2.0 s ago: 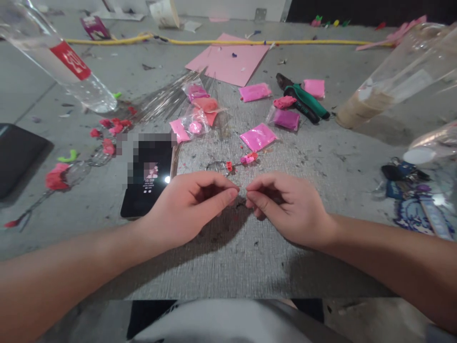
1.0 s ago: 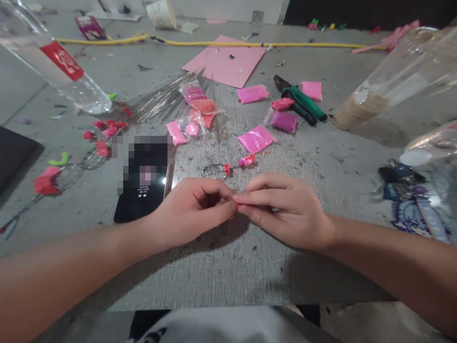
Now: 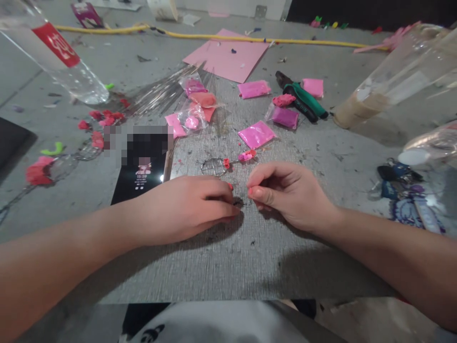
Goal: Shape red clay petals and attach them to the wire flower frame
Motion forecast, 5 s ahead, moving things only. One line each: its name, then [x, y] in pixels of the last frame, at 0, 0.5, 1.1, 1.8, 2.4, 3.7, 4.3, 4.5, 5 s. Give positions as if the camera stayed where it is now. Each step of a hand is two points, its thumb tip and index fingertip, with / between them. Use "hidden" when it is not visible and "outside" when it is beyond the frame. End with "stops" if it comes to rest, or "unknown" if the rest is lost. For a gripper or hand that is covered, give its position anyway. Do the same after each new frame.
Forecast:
small red clay rose: hidden hidden [239, 194] [204, 140] [206, 146] [216, 160] [220, 166] [230, 180] [239, 188]
red clay petal: [250, 191] [251, 181] hidden hidden [259, 198] [245, 200] hidden hidden hidden
left hand: [224, 217]/[241, 216] [228, 212]/[240, 218] [237, 196]/[238, 199] [206, 142]/[204, 147] [210, 150]/[208, 151] [220, 164]/[218, 167] [222, 172]/[219, 177] [229, 184]/[232, 184] [237, 192]/[239, 196]
right hand: [246, 198]/[251, 191] [251, 184]/[252, 183] [256, 205]/[253, 212] [243, 192]/[238, 193] [260, 187]/[258, 193] [247, 201]/[253, 201] [250, 204]/[250, 201] [255, 200]/[249, 203] [255, 206]/[244, 212]

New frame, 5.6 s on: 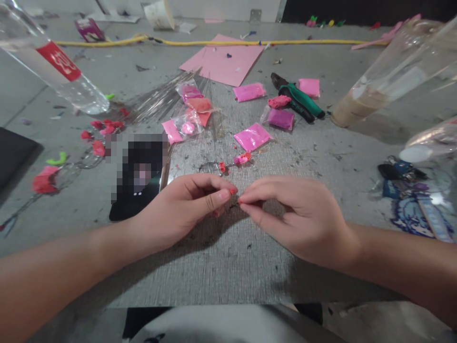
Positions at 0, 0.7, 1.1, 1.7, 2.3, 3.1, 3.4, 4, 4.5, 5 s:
small red clay rose: [233, 191] [231, 185] [234, 192] [235, 189] [238, 190] [241, 200] [243, 205] [245, 212] [243, 225] [230, 234]
left hand: [231, 195]/[234, 198] [232, 189]/[232, 192] [237, 195]/[235, 190] [237, 192]/[235, 187] [239, 194]/[239, 188] [240, 204]/[242, 199] [242, 208]/[248, 204] [245, 215]/[256, 210] [245, 224]/[260, 224] [226, 226]/[242, 236]
right hand: [246, 204]/[242, 208] [244, 203]/[248, 197] [246, 203]/[251, 205] [245, 197]/[250, 200] [247, 197]/[255, 200] [246, 205]/[257, 203] [245, 210]/[257, 209] [244, 221]/[261, 220] [242, 233]/[260, 225] [263, 173]/[265, 180]

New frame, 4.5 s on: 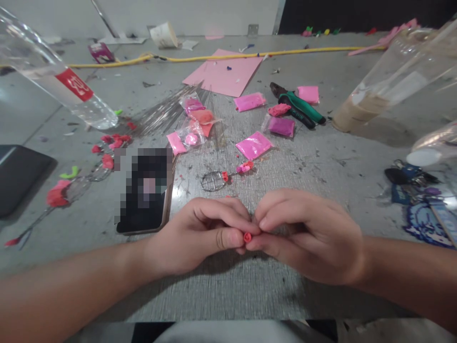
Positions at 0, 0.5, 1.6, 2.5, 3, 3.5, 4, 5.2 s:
small red clay rose: [247, 237] [234, 245] [235, 218] [235, 218] [235, 218] [235, 218] hidden hidden
small red clay lump: hidden [230, 200] [229, 201] [247, 214] [236, 196] hidden hidden hidden
red clay petal: hidden hidden hidden hidden hidden hidden [214, 216] [230, 224]
left hand: [249, 236]/[264, 237] [231, 236]/[247, 247] [219, 200]/[229, 196] [249, 219]/[252, 223] [228, 202]/[237, 199] [229, 202]/[232, 198] [232, 213]/[226, 227] [236, 222]/[231, 233]
right hand: [247, 245]/[264, 238] [266, 183]/[268, 190] [255, 195]/[258, 201] [255, 216]/[255, 224] [252, 203]/[250, 204] [250, 197]/[243, 197] [227, 224]/[213, 231] [240, 232]/[229, 235]

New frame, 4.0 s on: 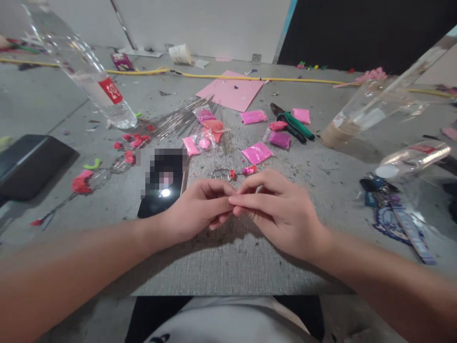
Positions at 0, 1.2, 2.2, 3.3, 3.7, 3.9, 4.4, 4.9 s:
small red clay rose: hidden hidden hidden hidden [242, 195] [247, 204] [252, 210] [249, 207]
red clay petal: [231, 200] [241, 209] [246, 216] [268, 208] [277, 204] [263, 226] [256, 223] [262, 219]
left hand: [244, 200]/[238, 211] [245, 209]/[242, 216] [241, 215]/[246, 219] [231, 207]/[242, 216] [241, 196]/[242, 200] [246, 205]/[247, 208] [251, 214]/[255, 220] [248, 209]/[249, 218]
right hand: [242, 205]/[232, 210] [249, 216]/[242, 216] [245, 219]/[248, 203] [262, 186]/[261, 188] [271, 207]/[265, 215] [265, 228]/[255, 232] [259, 225]/[253, 228] [267, 222]/[257, 223]

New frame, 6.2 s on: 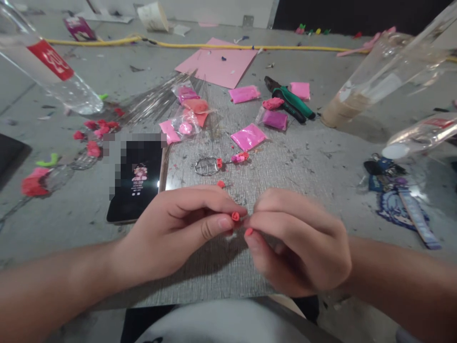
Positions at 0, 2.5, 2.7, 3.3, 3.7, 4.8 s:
small red clay rose: [235, 217] [241, 222] [234, 208] [231, 200] [220, 182] [221, 175]
red clay petal: [248, 232] hidden [264, 196] [239, 222] [219, 242] [220, 244]
left hand: [236, 219]/[240, 229] [244, 224]/[253, 242] [237, 213]/[241, 229] [233, 203]/[236, 220] [224, 182]/[228, 193] [220, 175]/[224, 181]

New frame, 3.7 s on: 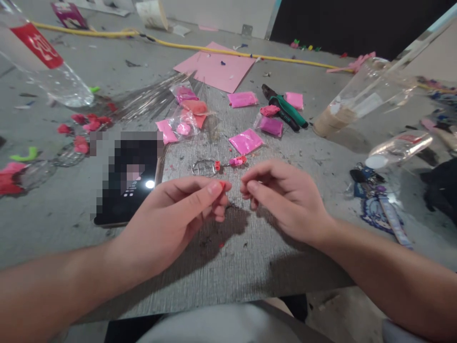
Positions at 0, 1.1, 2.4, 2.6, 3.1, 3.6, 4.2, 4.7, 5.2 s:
small red clay rose: [223, 185] [222, 177] [226, 190] [229, 201] [236, 209] [238, 212] [241, 214] [242, 215] [243, 219]
red clay petal: [221, 246] [219, 248] [228, 213] [231, 218] hidden hidden hidden hidden hidden
left hand: [227, 185]/[230, 197] [221, 178]/[224, 184] [226, 193]/[234, 197] [227, 204]/[237, 208] [233, 213]/[247, 210] [233, 216]/[247, 210] [235, 217]/[250, 213] [233, 214]/[253, 208] [233, 220]/[259, 211]
right hand: [249, 185]/[244, 186] [222, 246]/[228, 252] [236, 212]/[240, 210] [238, 218]/[241, 212] [243, 224]/[247, 221] [243, 223]/[247, 220] [245, 223]/[249, 221] [243, 228]/[254, 218] [241, 230]/[260, 221]

